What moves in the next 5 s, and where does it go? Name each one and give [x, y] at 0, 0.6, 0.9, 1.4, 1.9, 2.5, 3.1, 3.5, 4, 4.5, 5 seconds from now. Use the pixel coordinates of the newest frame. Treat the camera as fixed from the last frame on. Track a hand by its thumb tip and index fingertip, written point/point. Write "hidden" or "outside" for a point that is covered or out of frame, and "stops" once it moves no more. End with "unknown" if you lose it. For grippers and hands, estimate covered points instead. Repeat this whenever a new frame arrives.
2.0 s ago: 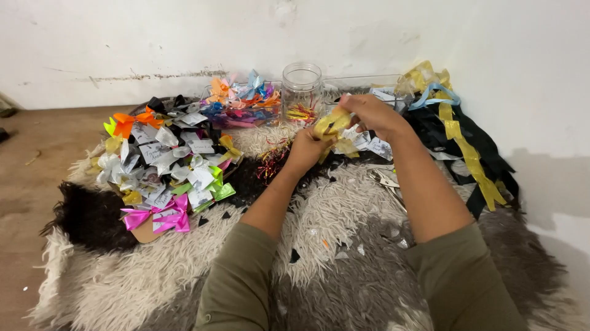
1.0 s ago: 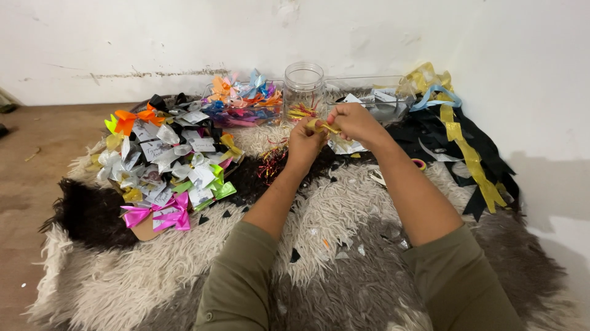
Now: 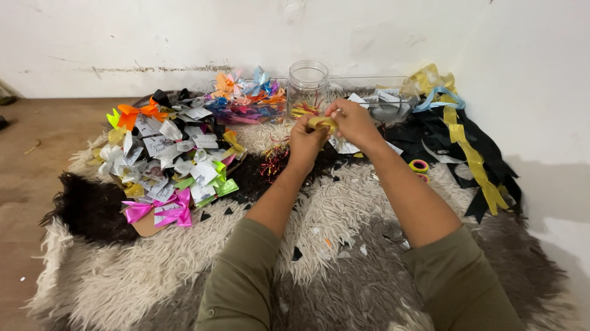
gold ribbon bow: [322, 123] [326, 120] [320, 124] [321, 126] [334, 136] [335, 146] [357, 146] [355, 145] [351, 145] [324, 132] [329, 133]
red twist tie: hidden hidden hidden hidden hidden hidden hidden hidden [277, 150] [330, 111] [341, 104]
left hand: [328, 126]/[323, 122] [328, 128]/[324, 124] [328, 124]/[322, 122] [330, 126]/[321, 121] [335, 128]/[332, 122] [331, 139]/[328, 134] [347, 147]/[348, 143] [343, 144]/[345, 141] [337, 139]/[338, 135] [316, 130]/[313, 126] [323, 131]/[321, 126]
right hand: [334, 114]/[327, 117] [334, 112]/[335, 119] [327, 122]/[330, 118] [330, 126]/[331, 125] [339, 127]/[341, 128] [327, 119]/[328, 112] [290, 160]/[283, 160] [290, 150]/[279, 153] [283, 150]/[280, 150] [335, 109]/[336, 105] [346, 99]/[349, 96]

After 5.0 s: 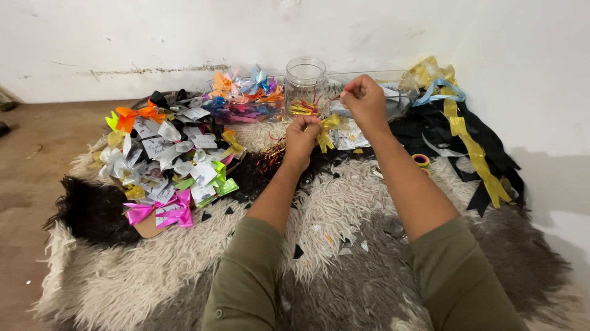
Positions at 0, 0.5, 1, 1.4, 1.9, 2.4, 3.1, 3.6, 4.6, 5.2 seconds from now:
gold ribbon bow: [326, 129] [327, 128] [324, 131] [326, 132] [327, 132] [308, 115] [314, 107] [324, 113] [306, 113] [306, 113]
red twist tie: [338, 99] [330, 117] [322, 120] [322, 120] [320, 122] [301, 116] [311, 116] [311, 113] [303, 116] [304, 117]
left hand: [320, 127]/[318, 122] [320, 130]/[320, 123] [321, 127]/[319, 121] [325, 129]/[322, 122] [325, 127]/[320, 121] [303, 121]/[299, 116] [306, 113]/[301, 111] [320, 119]/[311, 111] [299, 118]/[297, 112] [299, 119]/[298, 113]
right hand: [343, 94]/[346, 91] [347, 118]/[339, 121] [328, 123]/[327, 122] [328, 120]/[327, 118] [327, 120]/[326, 120] [346, 137]/[351, 142] [330, 120]/[328, 116] [321, 119]/[326, 118] [312, 129]/[312, 127] [313, 128]/[315, 127]

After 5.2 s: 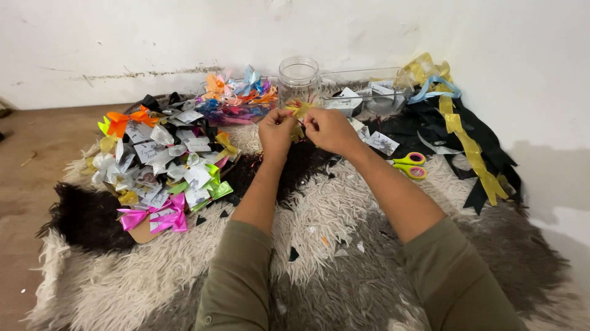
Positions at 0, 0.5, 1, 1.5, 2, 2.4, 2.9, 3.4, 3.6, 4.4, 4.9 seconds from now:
gold ribbon bow: [300, 114] [304, 123] [312, 125] [316, 126] [312, 122] [310, 121] [306, 128] [310, 128] [312, 126] [331, 126] [330, 125]
red twist tie: [298, 118] [308, 115] [314, 113] [310, 116] [308, 117] [308, 114] [305, 112] [309, 111] [311, 111] [320, 114] [319, 112]
left hand: [293, 120]/[292, 114] [313, 129]/[313, 124] [315, 129]/[316, 122] [312, 125]/[309, 121] [313, 124]/[309, 122] [311, 122]/[308, 118] [305, 122]/[303, 115] [315, 124]/[313, 120] [316, 125]/[315, 121] [321, 124]/[324, 122] [319, 126]/[323, 120]
right hand: [307, 128]/[309, 127] [313, 118]/[311, 115] [319, 113]/[317, 111] [312, 119]/[309, 118] [313, 124]/[310, 121] [312, 119]/[310, 117] [308, 118]/[307, 118] [313, 116]/[313, 115] [315, 114]/[313, 112] [322, 111]/[323, 111] [321, 108]/[322, 110]

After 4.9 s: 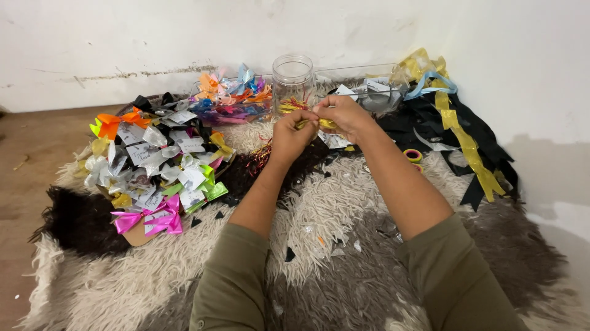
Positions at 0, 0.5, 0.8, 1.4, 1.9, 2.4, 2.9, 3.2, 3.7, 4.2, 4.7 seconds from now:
gold ribbon bow: [324, 124] [324, 127] [323, 126] [329, 128] [326, 128] [320, 126] [313, 119] [313, 118] [315, 123] [310, 123] [307, 119]
left hand: [314, 125]/[318, 119] [315, 128]/[318, 122] [312, 127]/[318, 120] [313, 129]/[322, 130] [314, 127]/[320, 126] [311, 124]/[311, 119] stops
right hand: [315, 108]/[316, 109] [317, 115]/[317, 114] [316, 113]/[315, 112] [314, 114]/[314, 111] [314, 112]/[314, 112] [314, 116]/[311, 113] [318, 124]/[313, 119] [316, 123]/[313, 119] [317, 117]/[313, 118] [315, 119]/[315, 116] [312, 116]/[309, 113]

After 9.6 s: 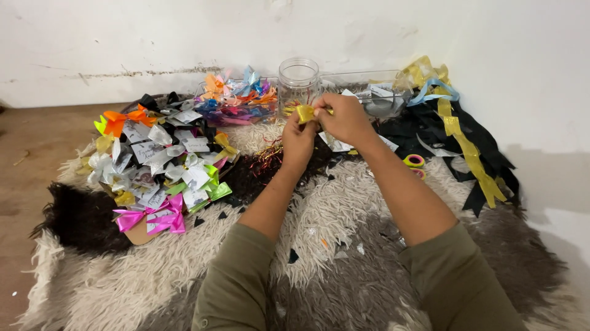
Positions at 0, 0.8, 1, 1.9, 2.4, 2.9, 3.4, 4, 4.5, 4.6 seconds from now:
gold ribbon bow: [308, 114] [310, 111] [309, 108] [313, 113] [315, 112] [318, 117] [314, 115] [334, 100] stops
white printed paper tag: hidden hidden hidden hidden hidden hidden hidden [333, 131] [333, 116] [332, 114]
left hand: [315, 117]/[315, 112] [322, 114]/[316, 111] [309, 114]/[314, 115] [315, 117]/[313, 114] [317, 119]/[318, 116] [315, 122]/[317, 119] [321, 122]/[320, 121] [320, 133]/[321, 124] [349, 144]/[338, 129] [349, 145]/[341, 127]
right hand: [316, 112]/[317, 113] [320, 110]/[319, 111] [320, 108]/[319, 110] [322, 111]/[320, 115] [320, 110]/[318, 110] [324, 107]/[322, 115] [321, 116]/[319, 115] [340, 101]/[340, 99] stops

